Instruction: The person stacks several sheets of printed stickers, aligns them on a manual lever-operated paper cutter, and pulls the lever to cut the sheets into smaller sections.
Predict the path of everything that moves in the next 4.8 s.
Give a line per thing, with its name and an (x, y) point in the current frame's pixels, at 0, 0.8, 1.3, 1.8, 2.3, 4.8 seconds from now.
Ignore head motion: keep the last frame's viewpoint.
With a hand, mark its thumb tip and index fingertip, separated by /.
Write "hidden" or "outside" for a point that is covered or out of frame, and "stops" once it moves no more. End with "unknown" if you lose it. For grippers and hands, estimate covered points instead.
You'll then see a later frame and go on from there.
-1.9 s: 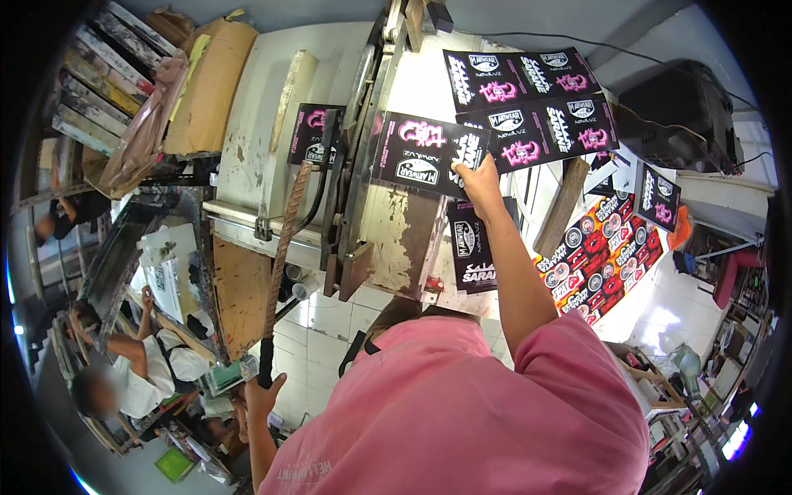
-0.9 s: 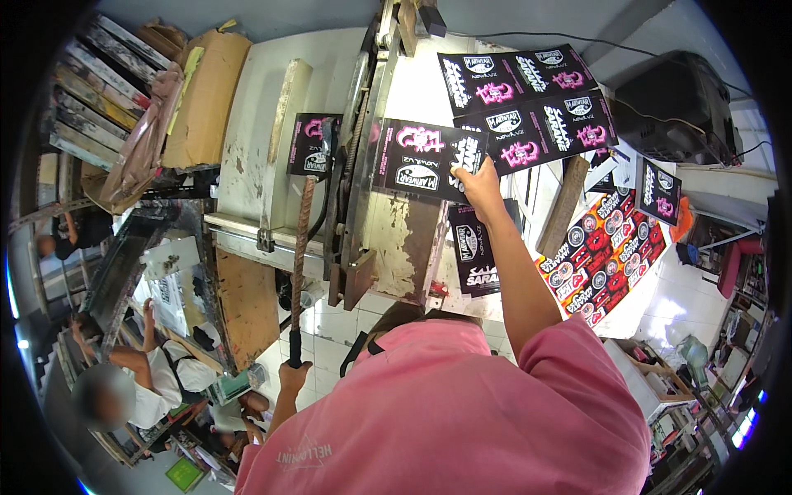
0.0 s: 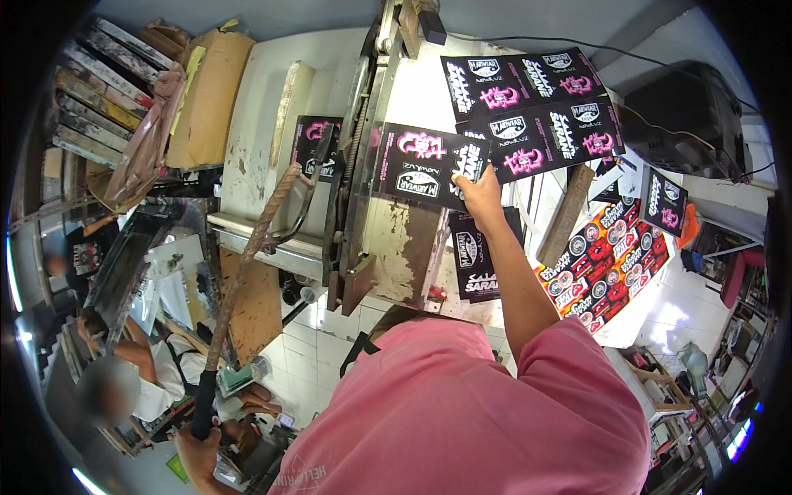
rusty rebar clamp lever with black grip: (233, 291) (273, 285) (298, 269) (298, 266) (301, 262) (300, 250)
left hand: (212, 431)/(206, 433) (270, 402)/(267, 405) (305, 364)/(296, 372) (310, 359)/(302, 365) (311, 357)/(304, 363) (311, 345)/(301, 344)

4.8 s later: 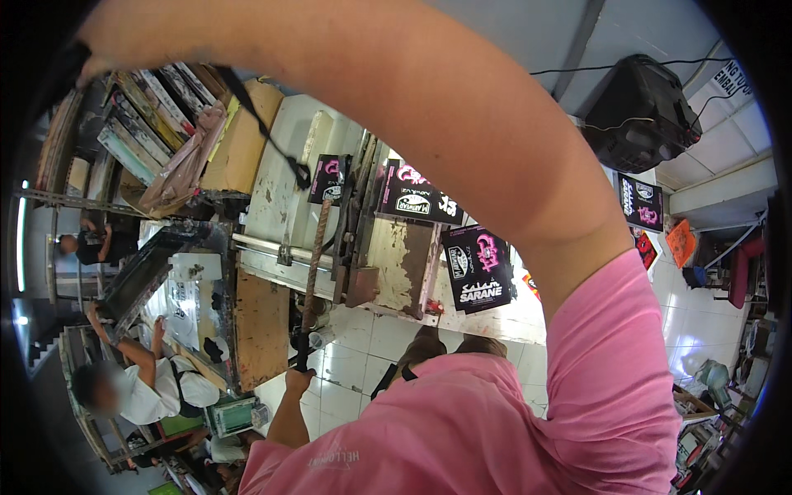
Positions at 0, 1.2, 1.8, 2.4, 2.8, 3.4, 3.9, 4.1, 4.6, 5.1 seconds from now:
rusty rebar clamp lever with black grip: (312, 278) (292, 267) (291, 270) (291, 278) (303, 259) (312, 320) (331, 302) (335, 278) (351, 272) (355, 280)
cream cutter blade lever with black handle: hidden (248, 132) (264, 142) (253, 159) (265, 183) (287, 210) (312, 220) (316, 216) (305, 232) (291, 246)
left hand: (314, 369)/(304, 368) (300, 379)/(291, 376) (296, 383)/(287, 380) (299, 384)/(289, 381) (308, 370)/(298, 367) (316, 356)/(302, 347) (323, 349)/(320, 348) (328, 355)/(321, 356) (333, 351)/(331, 350) (338, 350)/(335, 351)
right hand: (82, 103)/(80, 74) (205, 336)/(198, 315) (233, 345)/(224, 327) (232, 341)/(227, 327) (249, 336)/(232, 315) (293, 338)/(240, 300) (250, 357)/(250, 289) (256, 358)/(269, 280) (266, 360)/(280, 284) (262, 357)/(282, 297)

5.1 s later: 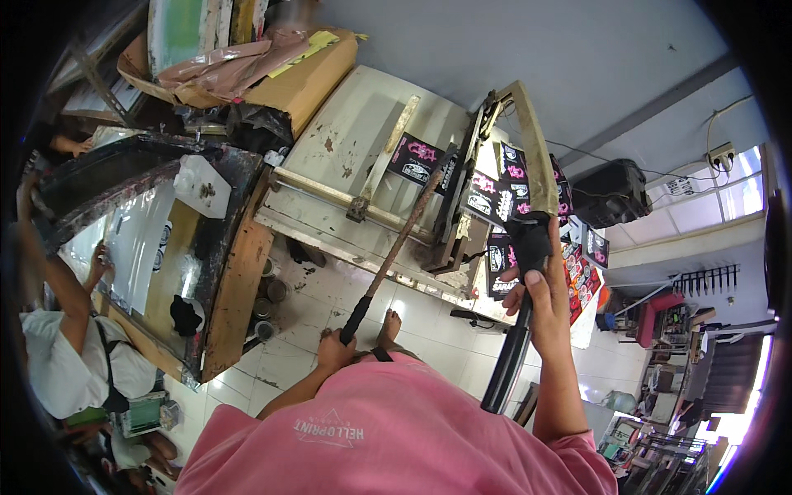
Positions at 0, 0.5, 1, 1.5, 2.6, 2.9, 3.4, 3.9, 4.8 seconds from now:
rusty rebar clamp lever with black grip: (386, 262) (393, 269) (397, 264) (399, 263) (402, 268) (400, 270) (403, 268) (391, 258) (384, 254)
cream cutter blade lever with black handle: (542, 192) (541, 189) (537, 185) (538, 179) (533, 184) (526, 187) (517, 222) (465, 243) (458, 236)
right hand: (533, 271)/(556, 221) (537, 269)/(556, 226) (538, 268)/(559, 229) (540, 271)/(565, 233) (500, 313)/(512, 344) (480, 331)/(489, 349) (445, 342)/(453, 352) (404, 329)/(407, 339) (399, 323)/(409, 318)

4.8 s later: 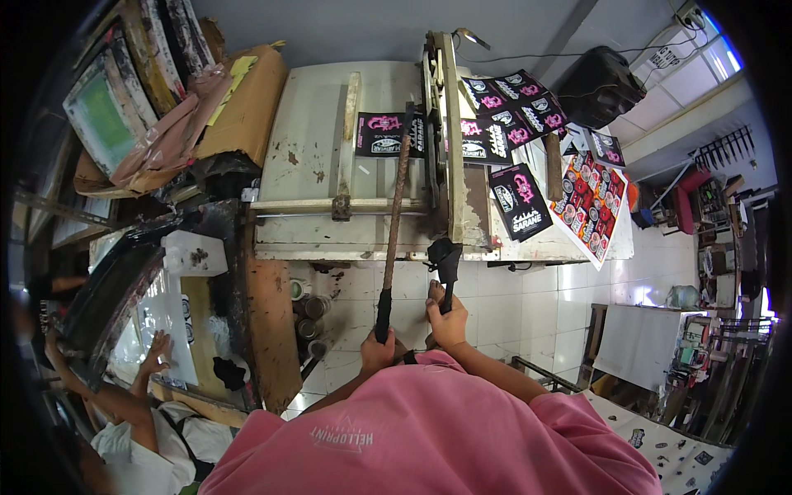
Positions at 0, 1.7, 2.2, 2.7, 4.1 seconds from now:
rusty rebar clamp lever with black grip: (392, 238) (392, 231) (370, 244) (385, 233) (392, 236)
cream cutter blade lever with black handle: (455, 192) outside outside outside (455, 190)
left hand: (391, 329)/(385, 331) (389, 324)/(383, 328) (378, 336)/(372, 342) (385, 326)/(380, 332) (389, 330)/(383, 333)

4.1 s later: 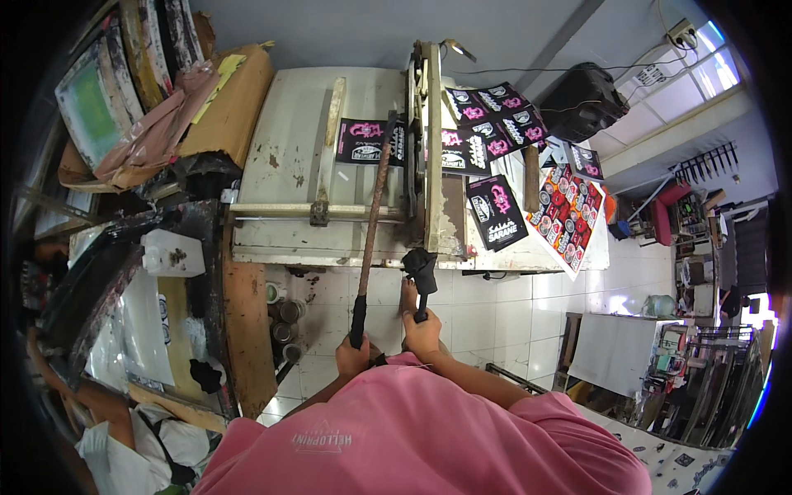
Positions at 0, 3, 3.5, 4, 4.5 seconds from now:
stack of black and pink sticker sheets: (459, 151) (459, 151) (459, 151) (440, 159) (441, 161)
rusty rebar clamp lever with black grip: (369, 241) (351, 258) (351, 249) (341, 258) (347, 258)
cream cutter blade lever with black handle: (433, 198) hidden (435, 2) stops
left hand: (365, 335)/(358, 338) (357, 343)/(349, 347) (353, 338)/(347, 342) (350, 347)/(344, 354) (362, 369)/(347, 383)

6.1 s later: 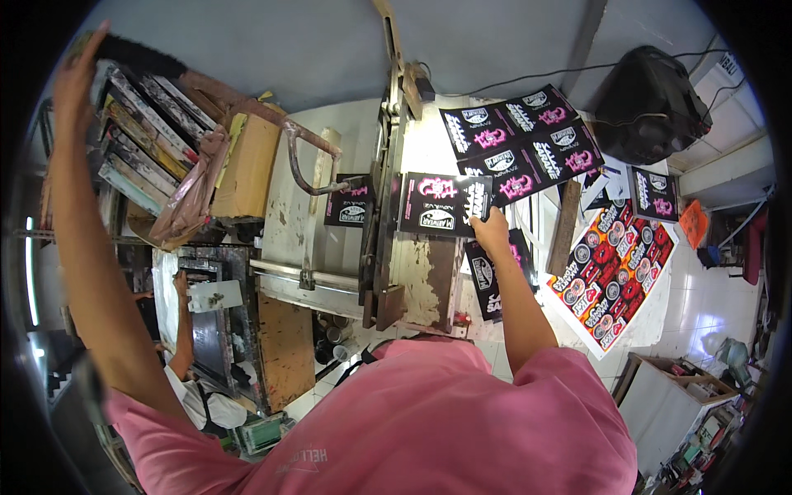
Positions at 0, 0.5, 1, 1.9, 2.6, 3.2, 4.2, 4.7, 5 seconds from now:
stack of black and pink sticker sheets: (444, 204) (447, 205) (446, 206) (447, 204) (444, 202) (448, 203) (462, 204) (464, 210) (479, 214)
rusty rebar clamp lever with black grip: (217, 92) (273, 55) (265, 149) (284, 322) (270, 309) (232, 89) (319, 62) (304, 80) (304, 80)
right hand: (472, 218)/(485, 216) (475, 219)/(486, 217) (475, 219)/(483, 217) (479, 218)/(486, 214) (472, 216)/(480, 212) (474, 214)/(482, 210) (488, 217)/(495, 210) (490, 223)/(492, 210) (509, 230)/(508, 215)

